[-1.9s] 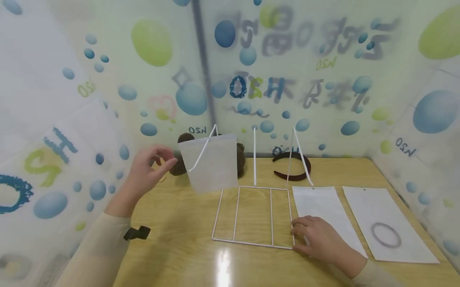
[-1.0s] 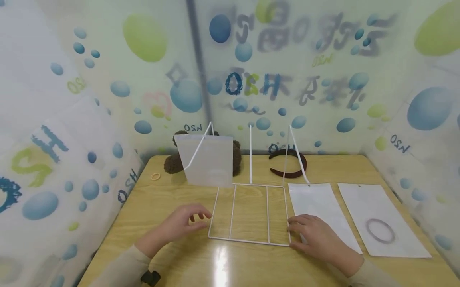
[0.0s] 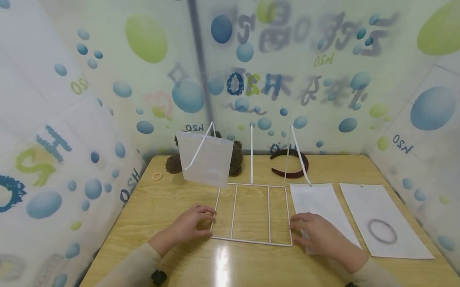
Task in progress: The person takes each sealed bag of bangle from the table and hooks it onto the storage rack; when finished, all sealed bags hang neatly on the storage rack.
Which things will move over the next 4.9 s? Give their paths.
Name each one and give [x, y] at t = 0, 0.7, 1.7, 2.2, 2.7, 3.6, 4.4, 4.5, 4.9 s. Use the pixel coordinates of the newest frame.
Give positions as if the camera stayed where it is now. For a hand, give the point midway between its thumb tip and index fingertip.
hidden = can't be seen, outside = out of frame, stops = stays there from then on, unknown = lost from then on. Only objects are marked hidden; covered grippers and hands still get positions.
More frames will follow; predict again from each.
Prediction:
sealed bag with yellow bangle: [322, 210] [322, 210] [322, 210] [324, 216] [325, 217] [323, 217] [324, 218] [325, 218] [329, 221]
right hand: [290, 233] [316, 200] [323, 188] [325, 186] [328, 185] [331, 184] [335, 183] [333, 183] [337, 188]

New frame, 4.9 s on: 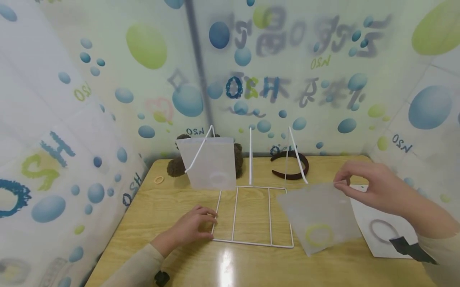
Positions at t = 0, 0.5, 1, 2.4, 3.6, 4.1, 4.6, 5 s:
sealed bag with yellow bangle: [318, 216] [315, 212] [301, 218] [270, 201] [262, 176] [257, 170] stops
right hand: [335, 188] [331, 193] [315, 190] [276, 176] [271, 148] [273, 146] [291, 148] [312, 159]

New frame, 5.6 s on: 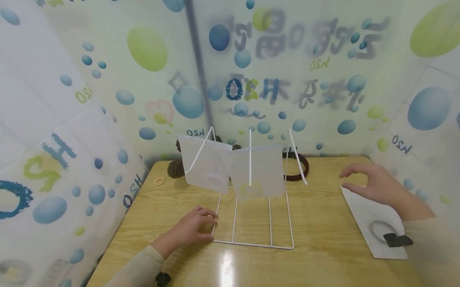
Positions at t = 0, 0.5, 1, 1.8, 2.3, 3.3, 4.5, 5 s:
right hand: [339, 183] [360, 196] [370, 195] [374, 190] [373, 191] [377, 190] [376, 186] [375, 184]

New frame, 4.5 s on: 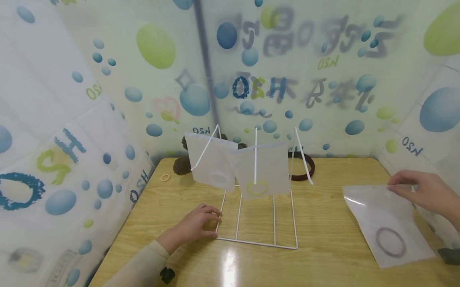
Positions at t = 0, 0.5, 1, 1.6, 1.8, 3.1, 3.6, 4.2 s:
sealed bag with brown bangle: [387, 224] [376, 221] [362, 217] [339, 205] [337, 205] [318, 208] [317, 202] [310, 189]
right hand: [385, 188] [384, 186] [374, 186] [355, 188] [349, 187] [331, 184] [327, 178] [319, 165]

